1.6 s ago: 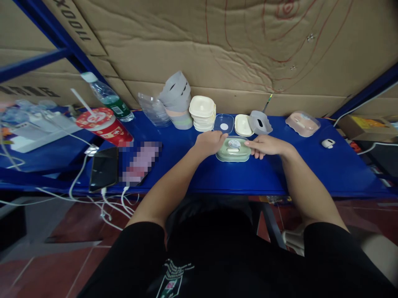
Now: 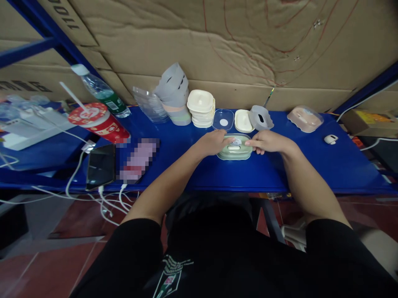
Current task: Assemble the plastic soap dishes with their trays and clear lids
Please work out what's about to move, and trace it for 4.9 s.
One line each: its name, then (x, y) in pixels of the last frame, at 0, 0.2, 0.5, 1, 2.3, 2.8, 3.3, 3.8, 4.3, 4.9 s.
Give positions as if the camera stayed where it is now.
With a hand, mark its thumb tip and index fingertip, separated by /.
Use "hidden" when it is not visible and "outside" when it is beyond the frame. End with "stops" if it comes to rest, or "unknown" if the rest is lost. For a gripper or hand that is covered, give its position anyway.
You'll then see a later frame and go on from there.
clear plastic lid with label: (235, 144) (235, 143) (235, 143) (237, 143) (287, 137) (283, 122) (287, 119) stops
green soap dish: (234, 148) (235, 148) (235, 148) (236, 148) (286, 140) (283, 124) (287, 122) stops
gray soap dish base: (261, 118) (261, 118) (261, 118) (261, 118) (261, 118) (261, 118) (258, 116) (242, 135) (238, 147) (234, 150)
left hand: (231, 139)/(226, 136) (231, 139)/(227, 136) (231, 136)/(229, 136) (232, 137)/(228, 138) (251, 164)/(252, 153) (245, 153)/(246, 143) (234, 143)/(231, 132) (244, 145)/(242, 110) (240, 161)/(241, 132) (236, 165)/(236, 137)
right hand: (241, 144)/(253, 152) (242, 144)/(254, 152) (243, 142)/(254, 150) (244, 142)/(256, 149) (281, 130)/(290, 127) (284, 125)/(280, 117) (252, 131)/(251, 124) (254, 132)/(259, 128) (249, 125)/(251, 124) (249, 129)/(249, 129)

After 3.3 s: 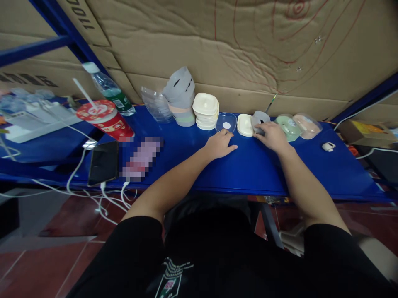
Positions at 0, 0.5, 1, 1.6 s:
gray soap dish base: (261, 121) (247, 138) (241, 150) (237, 153)
left hand: (237, 146)/(233, 135) (247, 148)/(246, 115) (241, 164)/(244, 136) (238, 168)/(239, 140)
right hand: (254, 135)/(253, 129) (257, 137)/(262, 133) (252, 130)/(254, 128) (251, 133)/(251, 134)

